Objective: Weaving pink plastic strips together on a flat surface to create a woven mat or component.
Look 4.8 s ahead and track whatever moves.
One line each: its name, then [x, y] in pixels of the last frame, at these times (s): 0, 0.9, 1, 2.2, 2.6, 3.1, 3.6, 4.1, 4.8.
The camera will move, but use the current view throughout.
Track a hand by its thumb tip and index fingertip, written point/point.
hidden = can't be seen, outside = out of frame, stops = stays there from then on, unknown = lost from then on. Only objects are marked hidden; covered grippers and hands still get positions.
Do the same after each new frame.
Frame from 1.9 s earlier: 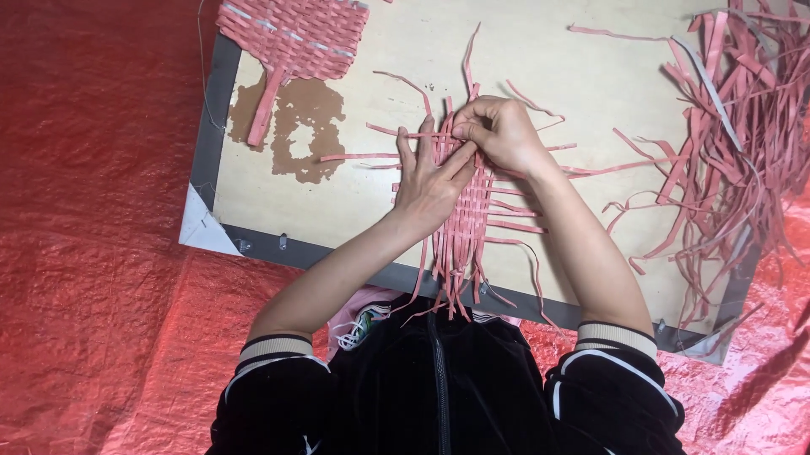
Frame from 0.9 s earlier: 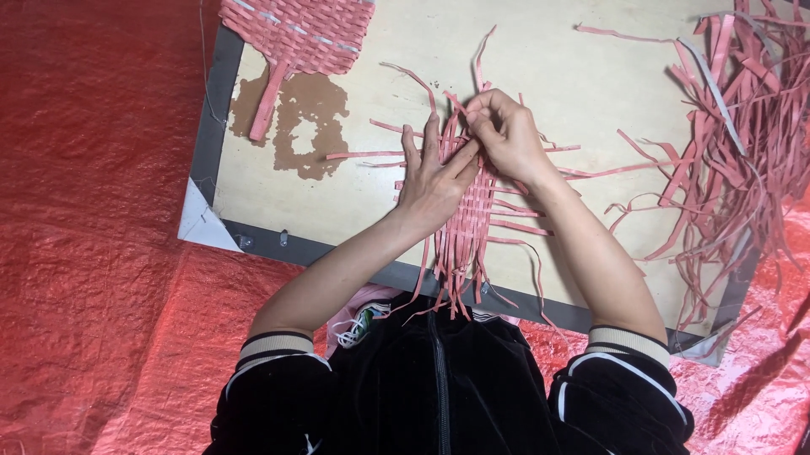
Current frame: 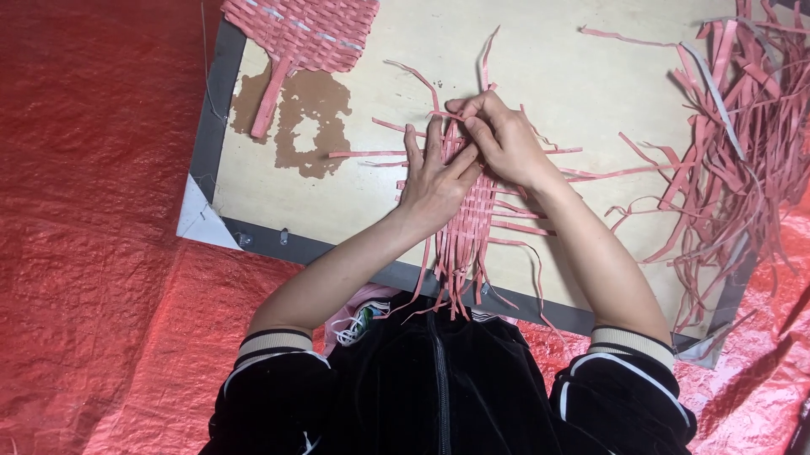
left hand: [468, 167]/[478, 158] [469, 167]/[480, 157] [469, 167]/[479, 158] [458, 175]/[483, 149] [470, 168]/[482, 141] [470, 164]/[460, 133] [469, 165]/[459, 130] [465, 165]/[457, 131] [458, 158]/[476, 135]
right hand: [466, 121]/[463, 117] [471, 129]/[467, 127] [472, 131]/[466, 132] [466, 127]/[464, 118] [464, 128]/[472, 118] [476, 128]/[468, 124] [483, 133]/[463, 124] [481, 133]/[464, 125] [500, 138]/[471, 97]

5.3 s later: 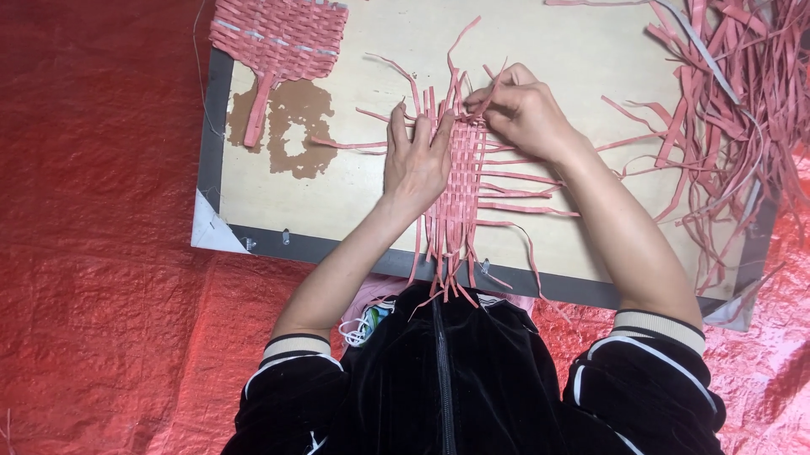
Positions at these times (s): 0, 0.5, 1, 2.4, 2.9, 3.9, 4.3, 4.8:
left hand: [443, 144]/[448, 110] [445, 145]/[447, 111] [444, 144]/[445, 112] [450, 151]/[434, 120] [448, 152]/[434, 119] [443, 150]/[427, 115] [437, 151]/[423, 106] [414, 118]/[413, 98]
right hand: [491, 114]/[473, 108] [491, 134]/[484, 115] [488, 120]/[486, 109] [469, 135]/[464, 120] [488, 128]/[479, 123] [457, 140]/[457, 113] [445, 151]/[440, 118] [442, 159]/[440, 119]

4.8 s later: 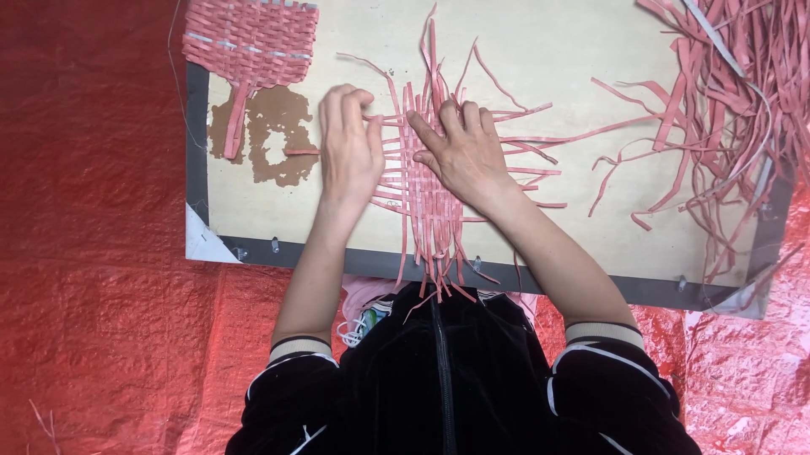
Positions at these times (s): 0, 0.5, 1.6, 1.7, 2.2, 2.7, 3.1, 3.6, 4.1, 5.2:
left hand: [379, 115]/[373, 95] [362, 90]/[362, 91] [381, 80]/[389, 91] [378, 84]/[391, 62] [397, 102]/[393, 92] [374, 112]/[383, 93] [348, 78]/[346, 50] [403, 129]/[397, 111] [407, 134]/[397, 103] [432, 156]/[398, 118]
right hand: [415, 154]/[412, 113] [415, 149]/[415, 108] [414, 152]/[411, 111] [413, 153]/[411, 112] [413, 151]/[413, 112] [414, 151]/[413, 111] [416, 152]/[413, 113] [410, 153]/[416, 104] [414, 149]/[420, 108] [457, 124]/[453, 120]

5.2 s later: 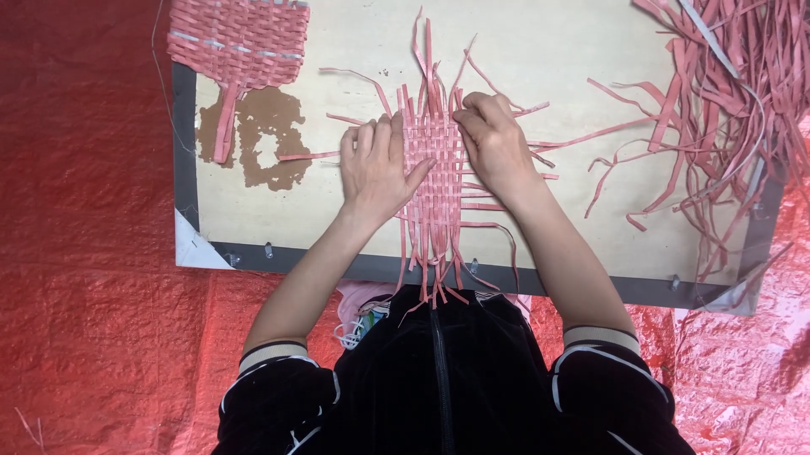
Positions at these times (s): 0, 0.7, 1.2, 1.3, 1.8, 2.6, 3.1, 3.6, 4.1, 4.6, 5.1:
left hand: [432, 155]/[398, 115] [426, 154]/[417, 110] [426, 151]/[417, 116] [426, 152]/[416, 117] [427, 151]/[418, 117] [426, 149]/[399, 124] [425, 146]/[400, 129] [422, 148]/[412, 112] [422, 149]/[406, 113] [420, 146]/[411, 120] [419, 145]/[421, 115]
right hand: [459, 122]/[454, 118] [456, 114]/[450, 113] [458, 117]/[446, 117] [458, 117]/[447, 117] [459, 122]/[449, 121] [440, 174]/[446, 126] [442, 171]/[445, 128] [439, 178]/[441, 114] [446, 169]/[434, 107] [439, 176]/[447, 121] [440, 177]/[442, 122]

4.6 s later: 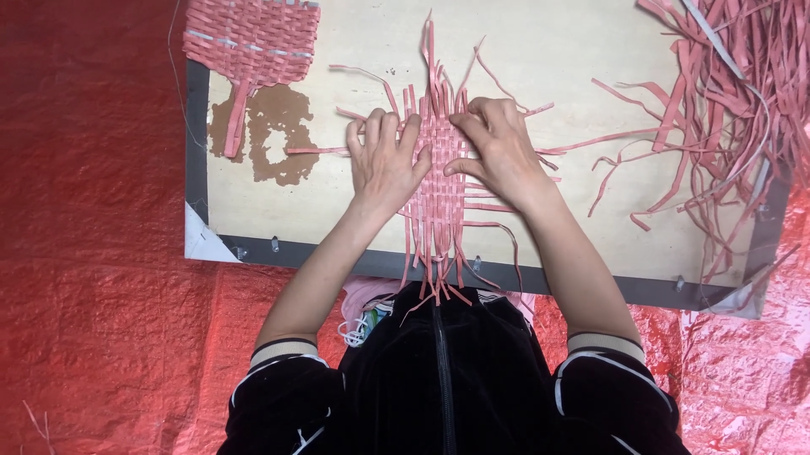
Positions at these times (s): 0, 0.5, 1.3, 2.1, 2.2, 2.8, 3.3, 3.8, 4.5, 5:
left hand: [425, 143]/[417, 118] [424, 142]/[426, 114] [426, 141]/[424, 111] [436, 148]/[410, 103] [437, 146]/[411, 106] [434, 146]/[434, 118] [427, 145]/[432, 114] [436, 147]/[443, 109] [443, 147]/[424, 111] [457, 157]/[423, 112]
right hand: [443, 172]/[451, 119] [444, 174]/[447, 120] [445, 172]/[443, 114] [458, 149]/[445, 106] [454, 152]/[444, 108] [471, 169]/[458, 118] [462, 166]/[463, 125] [468, 160]/[465, 124] [452, 158]/[462, 120] [448, 155]/[458, 122]

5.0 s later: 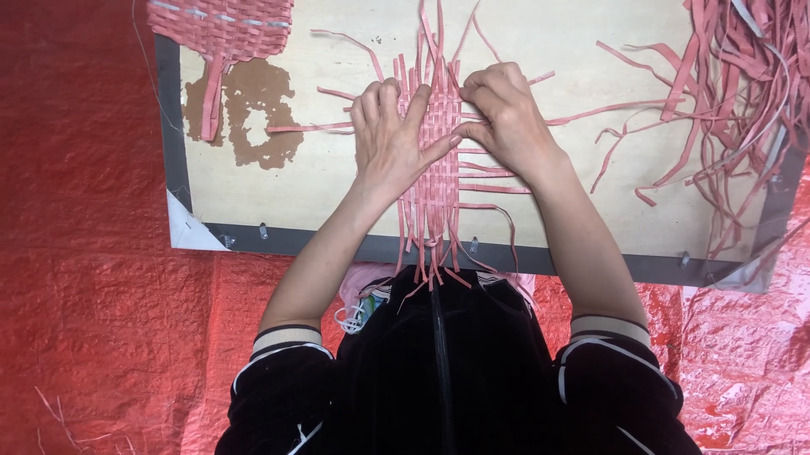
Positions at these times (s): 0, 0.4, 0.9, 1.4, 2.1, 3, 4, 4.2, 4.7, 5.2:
left hand: [461, 134]/[423, 85] [451, 120]/[430, 85] [379, 94]/[396, 76] [337, 100]/[353, 83] [433, 132]/[436, 99] [396, 137]/[407, 131] [375, 220]/[373, 197] [390, 213]/[389, 187] [392, 164]/[379, 98] [387, 184]/[382, 92]
right hand: [450, 133]/[461, 96] [462, 131]/[465, 106] [468, 155]/[469, 108] [469, 155]/[471, 111] [473, 162]/[470, 111] [464, 159]/[463, 108] [466, 123]/[465, 107] [467, 122]/[466, 106] [464, 147]/[468, 104] [464, 160]/[466, 104]

